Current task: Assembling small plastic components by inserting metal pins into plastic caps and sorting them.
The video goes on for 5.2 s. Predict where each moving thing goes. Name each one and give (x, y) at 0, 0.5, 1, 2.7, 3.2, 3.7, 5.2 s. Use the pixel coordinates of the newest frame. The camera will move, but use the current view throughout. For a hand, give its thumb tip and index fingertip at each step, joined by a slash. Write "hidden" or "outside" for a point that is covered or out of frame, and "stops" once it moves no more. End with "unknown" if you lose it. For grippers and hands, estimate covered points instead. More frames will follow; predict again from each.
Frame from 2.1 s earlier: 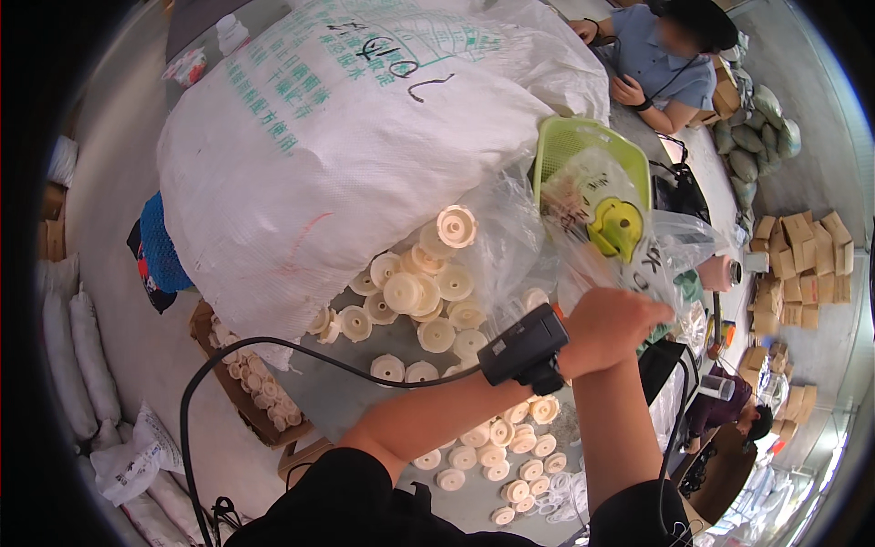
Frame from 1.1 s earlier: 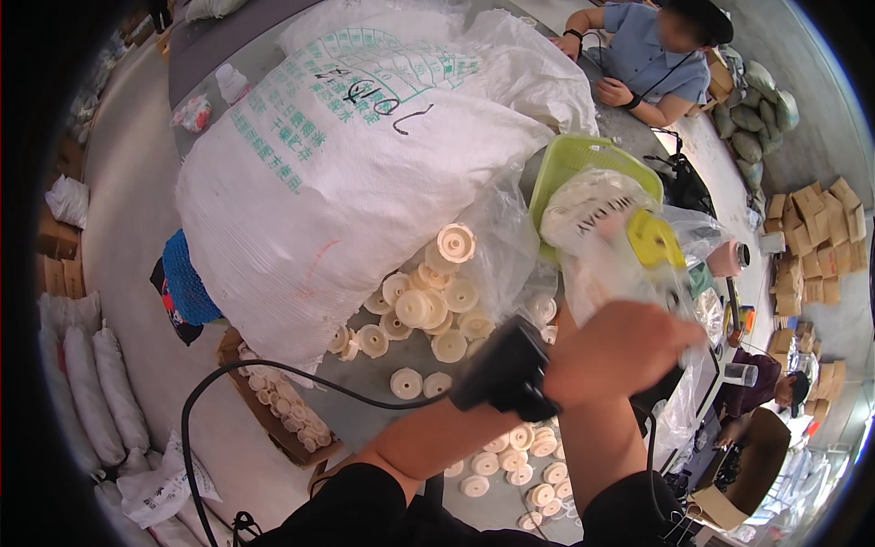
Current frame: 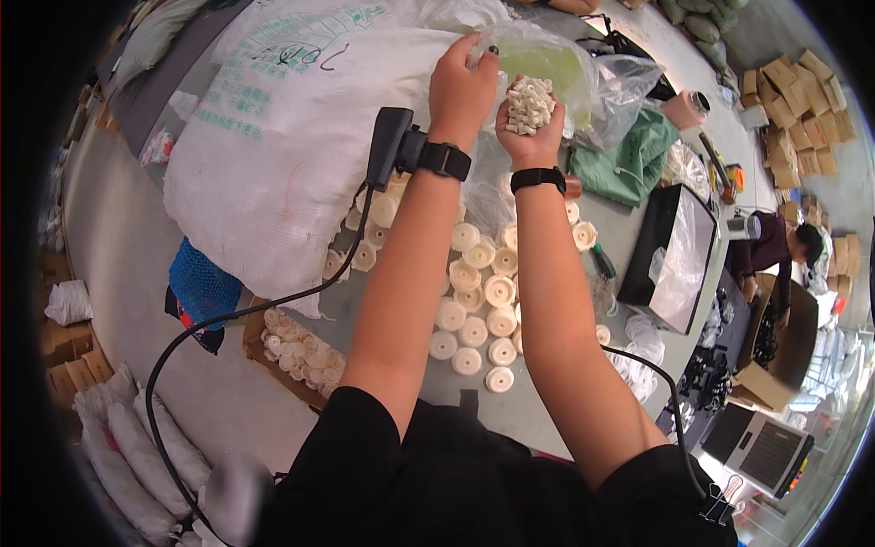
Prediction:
clear plastic bag with yellow print: (536, 66) (473, 79) stops
handful of small white plastic pegs: (529, 104) (542, 161) (568, 233) (560, 347) stops
left hand: (497, 56)/(488, 42) (540, 170)/(538, 148) (585, 237)/(583, 217) (588, 312)/(588, 323) (457, 292)/(462, 292) (445, 364)/(439, 362) (443, 371)/(438, 370)
right hand: (552, 94)/(540, 80) (562, 153)/(547, 137) (582, 229)/(568, 213) (595, 350)/(584, 335) (606, 400)/(599, 395) (542, 405)/(544, 401) (540, 406)/(539, 402)

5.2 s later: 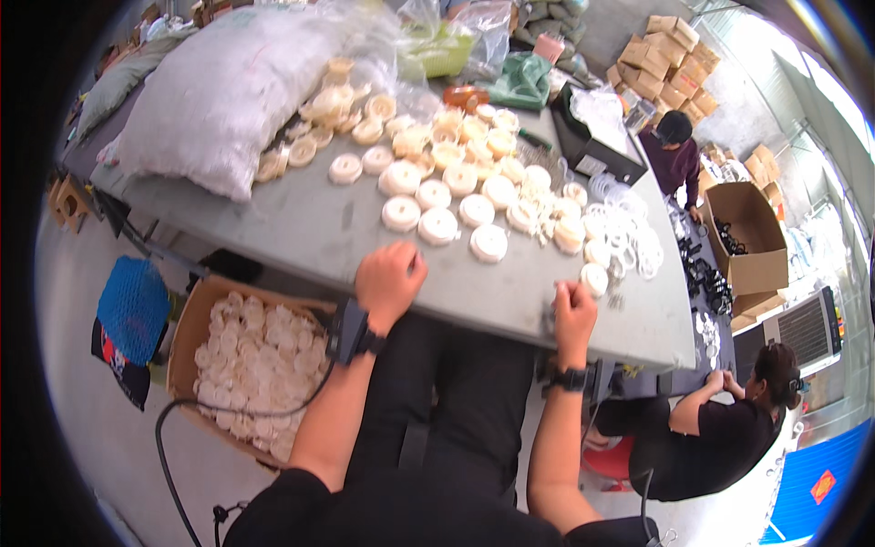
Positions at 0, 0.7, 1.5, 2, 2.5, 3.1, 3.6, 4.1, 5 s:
small white plastic peg: hidden hidden (544, 208) hidden hidden hidden (556, 234) (559, 238) (572, 244)
small metal spring: hidden hidden hidden hidden (627, 314) (547, 241) (550, 232) (551, 235) (558, 252)
left hand: (418, 260)/(412, 263) (490, 206)/(476, 206) (481, 191)/(487, 172) (476, 186)/(482, 175) (478, 183)/(486, 173) (538, 245)/(551, 236) (539, 229)/(551, 227) (539, 231)/(550, 227) (494, 256)/(510, 230)
right hand: (562, 288)/(558, 291) (539, 223)/(551, 212) (546, 208)/(548, 207) (647, 235)/(646, 244) (627, 318)/(634, 318) (559, 246)/(551, 242) (568, 238)/(558, 221) (573, 246)/(561, 225) (577, 249)/(575, 238)

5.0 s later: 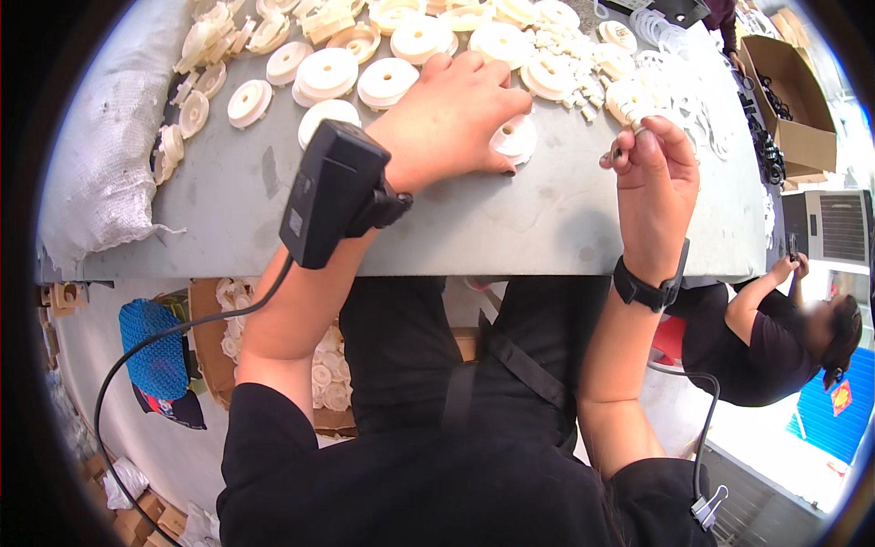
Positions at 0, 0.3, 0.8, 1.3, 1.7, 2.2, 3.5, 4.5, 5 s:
round white plastic cap: (511, 138) (592, 115) (656, 253) (601, 249) (579, 269) (438, 209) (408, 222) (350, 265) (404, 421)
small white plastic peg: (638, 131) (641, 197) (613, 247) hidden hidden hidden hidden hidden (440, 370)
small metal spring: (626, 161) (633, 176) (609, 236) hidden hidden hidden hidden hidden hidden
thin metal pin: hidden hidden hidden hidden hidden hidden hidden (508, 23) (449, 340)
left hand: (503, 152)/(521, 106) (569, 161)/(587, 97) (605, 276)/(607, 190) (597, 263)/(579, 211) (578, 273)/(542, 238) (436, 201)/(437, 168) (418, 230)/(432, 177) (355, 260)/(360, 201) (379, 357)/(393, 304)
right hand: (650, 142)/(644, 120) (651, 218)/(646, 195) (617, 265)/(615, 248) (585, 251)/(595, 229) (565, 270)/(569, 238) (588, 137)/(582, 121) outside (520, 6)/(516, 12) (463, 349)/(477, 334)

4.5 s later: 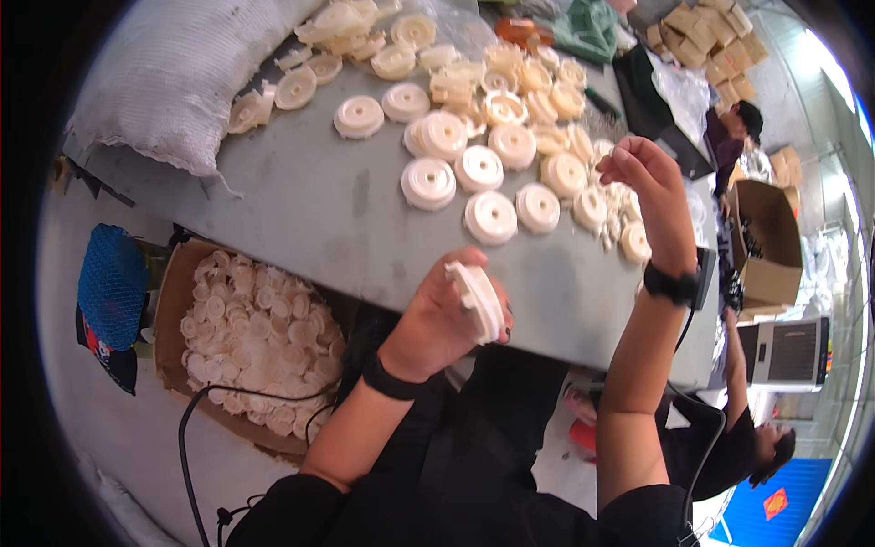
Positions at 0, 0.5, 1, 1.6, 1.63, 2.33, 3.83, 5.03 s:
round white plastic cap: (477, 301) (521, 402) (531, 423) (516, 437) (514, 436) (352, 232) hidden hidden
round white plastic cap: (489, 217) (489, 217) (489, 217) (489, 217) (489, 217) (489, 217) (506, 208) (536, 252)
small white plastic peg: hidden (543, 390) (550, 410) (534, 423) (532, 421) hidden hidden hidden
thin metal pin: (603, 160) (543, 374) (558, 409) (532, 425) (532, 422) hidden hidden hidden
left hand: (459, 297)/(478, 254) (507, 373)/(537, 338) (528, 402)/(544, 389) (508, 435)/(528, 415) (505, 432)/(527, 409) (358, 251)/(340, 208) (500, 230)/(507, 194) (536, 232)/(511, 259)
right hand: (618, 153)/(611, 154) (543, 383)/(566, 372) (564, 420)/(568, 403) (534, 425)/(555, 416) (534, 426)/(553, 414) (576, 305)/(579, 301) (598, 287)/(603, 277) (535, 278)/(540, 264)

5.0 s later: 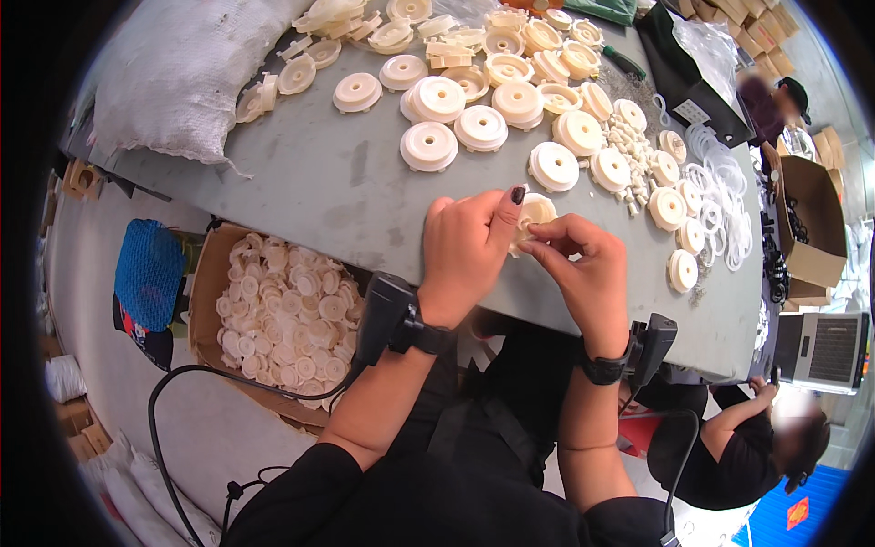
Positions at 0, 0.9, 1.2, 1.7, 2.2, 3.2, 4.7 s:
round white plastic cap: (530, 219) (524, 215) (524, 220) (534, 209) (519, 204) (528, 207) (540, 220)
small white plastic peg: (525, 228) hidden hidden (529, 215) (651, 259) hidden (627, 317)
small metal spring: hidden hidden hidden hidden hidden (697, 299) (620, 309)
left hand: (524, 196)/(504, 229) (523, 224)/(515, 202) (528, 224)/(517, 203) (521, 218)/(518, 199) (505, 204)/(505, 189) (507, 209)/(509, 180) (612, 299)/(617, 290)
right hand: (532, 248)/(538, 232) (597, 222)/(594, 211) (702, 229)/(698, 221) (533, 231)/(543, 212) (650, 269)/(660, 257) (702, 298)/(702, 299) (648, 322)/(638, 305)

